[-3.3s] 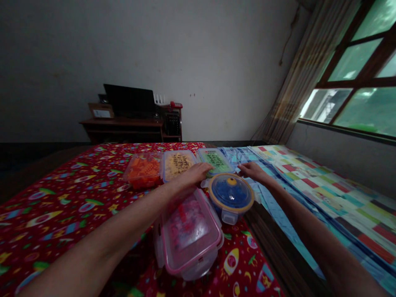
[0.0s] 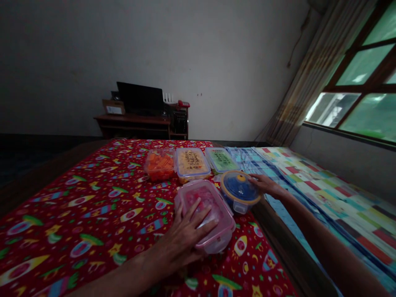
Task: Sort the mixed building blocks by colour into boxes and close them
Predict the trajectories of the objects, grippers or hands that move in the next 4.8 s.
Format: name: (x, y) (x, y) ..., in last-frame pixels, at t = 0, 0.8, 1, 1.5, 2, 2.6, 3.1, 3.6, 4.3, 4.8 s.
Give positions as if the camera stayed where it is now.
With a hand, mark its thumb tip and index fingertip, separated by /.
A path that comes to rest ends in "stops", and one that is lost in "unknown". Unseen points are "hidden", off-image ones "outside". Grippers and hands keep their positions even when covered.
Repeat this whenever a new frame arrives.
pink lidded box of pink blocks: (205, 214) (198, 208) stops
left hand: (201, 254)/(217, 223) (192, 238)/(204, 212) (178, 204)/(189, 188) (172, 186)/(177, 181) (176, 189)/(181, 179) (158, 169)/(164, 166) (156, 172)/(162, 168) (143, 183)/(152, 172) (129, 235)/(141, 230) (127, 239)/(140, 232)
right hand: (247, 177)/(243, 179) (243, 170)/(241, 174) (240, 161)/(239, 164) (230, 167)/(231, 161) (231, 165)/(231, 161) (216, 160)/(212, 154) (197, 174)/(193, 167) (166, 229)/(156, 231) (131, 266)/(140, 261) (132, 265)/(142, 257)

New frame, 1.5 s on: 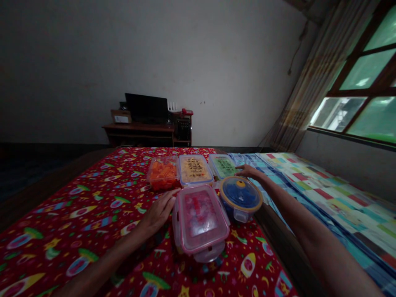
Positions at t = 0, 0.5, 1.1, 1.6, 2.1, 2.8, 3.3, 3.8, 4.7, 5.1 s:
left hand: (175, 197)/(181, 190) (179, 200)/(185, 189) (162, 178)/(168, 174) (160, 181)/(166, 177) (146, 193)/(155, 181) (129, 251)/(142, 244) (127, 255)/(141, 247) (176, 227)/(180, 216) (190, 215)/(186, 213) (189, 213)/(187, 216)
right hand: (235, 175)/(236, 168) (236, 173)/(236, 168) (220, 168)/(216, 162) (201, 184)/(196, 177) (168, 247)/(157, 248) (130, 287)/(140, 280) (131, 286)/(142, 276) (196, 234)/(196, 231) (224, 235)/(218, 225) (225, 235)/(218, 229)

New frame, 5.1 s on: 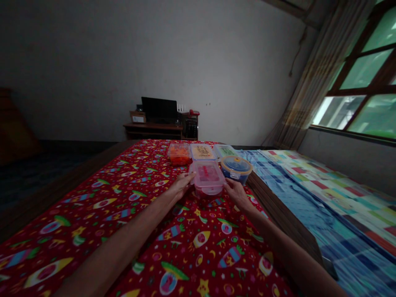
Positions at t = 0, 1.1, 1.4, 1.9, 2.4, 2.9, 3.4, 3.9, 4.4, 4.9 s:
left hand: (199, 173)/(197, 174) (185, 204)/(191, 194) (177, 201)/(182, 193) (159, 195)/(166, 188) (159, 201)/(167, 196) stops
right hand: (223, 183)/(218, 183) (184, 226)/(179, 206) (190, 225)/(184, 208) (159, 224)/(157, 212) (161, 223)/(157, 215) stops

